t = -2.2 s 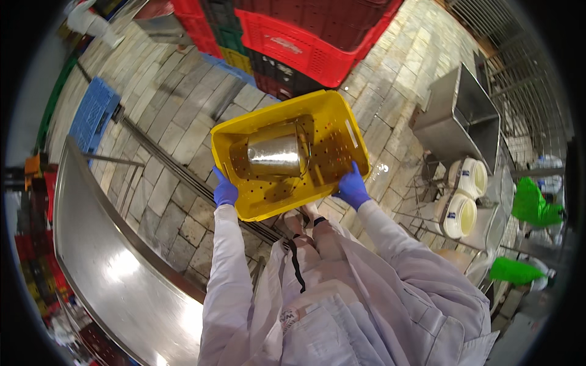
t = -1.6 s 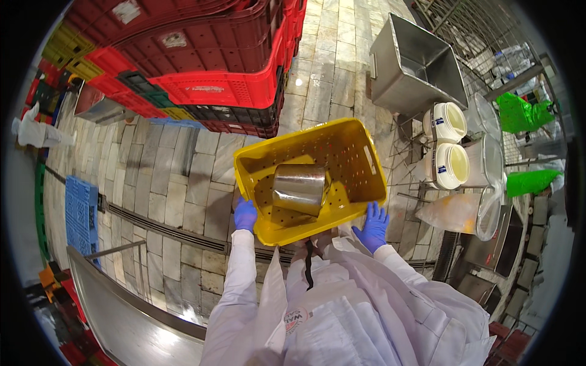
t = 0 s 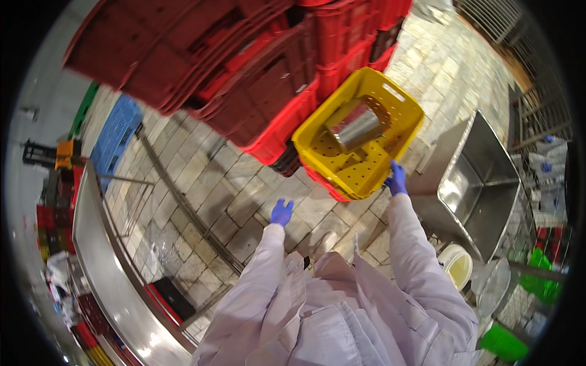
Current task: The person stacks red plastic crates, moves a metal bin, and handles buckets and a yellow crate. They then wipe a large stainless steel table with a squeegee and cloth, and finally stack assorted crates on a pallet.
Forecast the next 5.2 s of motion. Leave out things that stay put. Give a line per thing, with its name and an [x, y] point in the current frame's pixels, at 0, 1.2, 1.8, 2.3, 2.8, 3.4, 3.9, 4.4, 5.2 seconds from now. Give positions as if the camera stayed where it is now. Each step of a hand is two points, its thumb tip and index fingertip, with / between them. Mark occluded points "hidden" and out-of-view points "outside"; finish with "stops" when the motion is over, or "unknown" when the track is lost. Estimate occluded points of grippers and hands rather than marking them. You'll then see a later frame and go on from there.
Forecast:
white hand squeegee: hidden hidden hidden hidden [451, 288] [451, 288] [448, 275] [458, 282] [455, 264]
left hand: [294, 205]/[285, 199] [198, 285]/[202, 284] [240, 276]/[247, 272] [293, 253]/[298, 253] [325, 285]/[323, 280] [433, 292]/[438, 286] [444, 278]/[447, 273] [454, 274]/[455, 273] [448, 270]/[455, 263]
right hand: [393, 163]/[395, 162] [211, 191]/[215, 192] [148, 178]/[153, 177] [198, 281]/[200, 277] [229, 319]/[228, 319] [294, 364]/[294, 361] [295, 341]/[291, 337] [321, 343]/[319, 340] [290, 327]/[288, 324]

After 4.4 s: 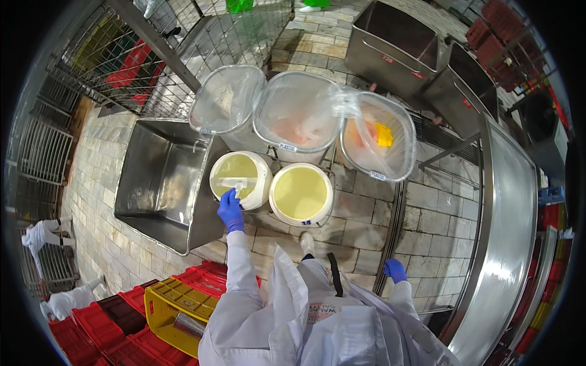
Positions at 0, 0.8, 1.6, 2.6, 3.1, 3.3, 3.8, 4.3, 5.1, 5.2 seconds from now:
white hand squeegee: [237, 184] [239, 161] [253, 160] outside outside outside outside outside outside outside
left hand: [234, 192]/[233, 190] [251, 163]/[242, 155] [301, 168]/[306, 163] outside outside outside outside outside outside outside
right hand: [388, 260]/[386, 262] [384, 288]/[383, 288] [376, 279]/[373, 280] outside outside outside outside outside outside outside

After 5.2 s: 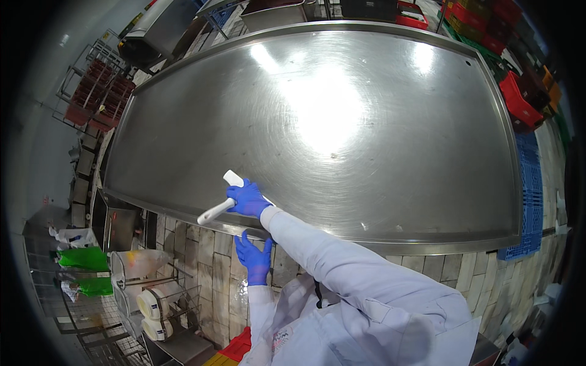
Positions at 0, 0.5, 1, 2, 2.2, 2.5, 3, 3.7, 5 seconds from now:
white hand squeegee: [234, 197] [493, 161] [287, 125] [508, 240] [513, 251] [520, 219] [518, 171] stops
large stainless steel table: [316, 137] [316, 137] [316, 137] [316, 137] [316, 137] [316, 137] [389, 132] [370, 146] [403, 125]
left hand: [269, 241]/[242, 233] [250, 228]/[229, 231] [251, 229]/[230, 227] [359, 193]/[335, 186] [465, 226]/[464, 206] [492, 247]/[492, 232] [511, 243]/[511, 230] [506, 228]/[504, 225] [526, 220]/[523, 220]
right hand: [230, 211]/[231, 199] [490, 161]/[494, 165] [286, 125]/[289, 116] [515, 240]/[509, 236] [521, 249]/[513, 246] [528, 215]/[521, 214] [512, 230]/[509, 230] [515, 232]/[509, 229] [524, 223]/[519, 220]

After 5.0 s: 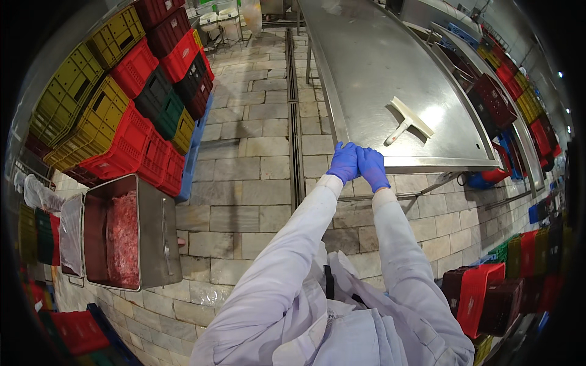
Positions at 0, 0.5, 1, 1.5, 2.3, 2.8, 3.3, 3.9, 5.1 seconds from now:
white hand squeegee: [407, 122] [407, 122] [407, 122] [407, 122] [407, 122] [411, 233] [399, 257] [381, 182] [424, 137]
large stainless steel table: [385, 64] [392, 87] [388, 147] [366, 197] [392, 175] [382, 118] stops
left hand: [363, 167]/[362, 154] [366, 211]/[366, 195] [349, 255]/[355, 240] [335, 298]/[342, 284] [328, 317]/[340, 300] [287, 244]/[282, 221] [192, 182]/[182, 180] [238, 110]/[230, 110] [293, 62]/[287, 59]
right hand: [359, 150]/[360, 154] [364, 192]/[366, 195] [354, 237]/[354, 239] [338, 281]/[340, 280] [336, 296]/[337, 300] [383, 254]/[392, 251] [435, 251]/[439, 255] [368, 121]/[378, 127] [407, 88]/[412, 89]

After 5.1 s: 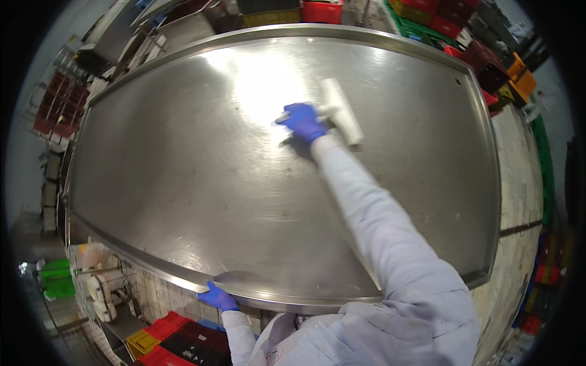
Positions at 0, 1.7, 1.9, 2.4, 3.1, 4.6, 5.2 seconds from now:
white hand squeegee: [333, 112] [237, 117] [186, 195] [402, 72] [264, 63] [119, 226] [125, 222]
left hand: [210, 282]/[201, 285] [211, 287]/[201, 291] [213, 287]/[202, 292] [212, 285]/[199, 291] [215, 289]/[202, 302] [207, 325]/[209, 325] [186, 322]/[186, 322]
right hand: [278, 122]/[278, 112] [196, 155]/[198, 154] [164, 243]/[162, 238] [376, 60]/[379, 58] [238, 78]/[238, 70] [112, 238]/[115, 231] [144, 207]/[151, 208]

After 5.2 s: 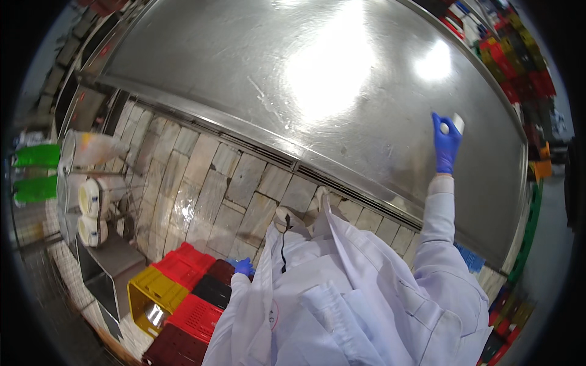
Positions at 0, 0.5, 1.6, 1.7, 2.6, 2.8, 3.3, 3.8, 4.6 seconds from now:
white hand squeegee: [455, 125] [327, 130] [375, 97] [315, 73] [483, 171] [439, 76] [233, 51] [322, 42] outside
left hand: [252, 262]/[250, 262] [228, 231]/[229, 232] [263, 210]/[262, 210] [258, 215]/[258, 216] [253, 225]/[253, 228] [257, 238]/[256, 240] [211, 218]/[213, 218] [163, 100]/[148, 107] [157, 104]/[148, 107]
right hand: [434, 116]/[436, 122] [270, 111]/[275, 110] [329, 69]/[328, 71] [266, 62]/[265, 65] [477, 131]/[478, 137] [412, 55]/[416, 56] [180, 60]/[188, 59] [321, 39]/[328, 39] outside

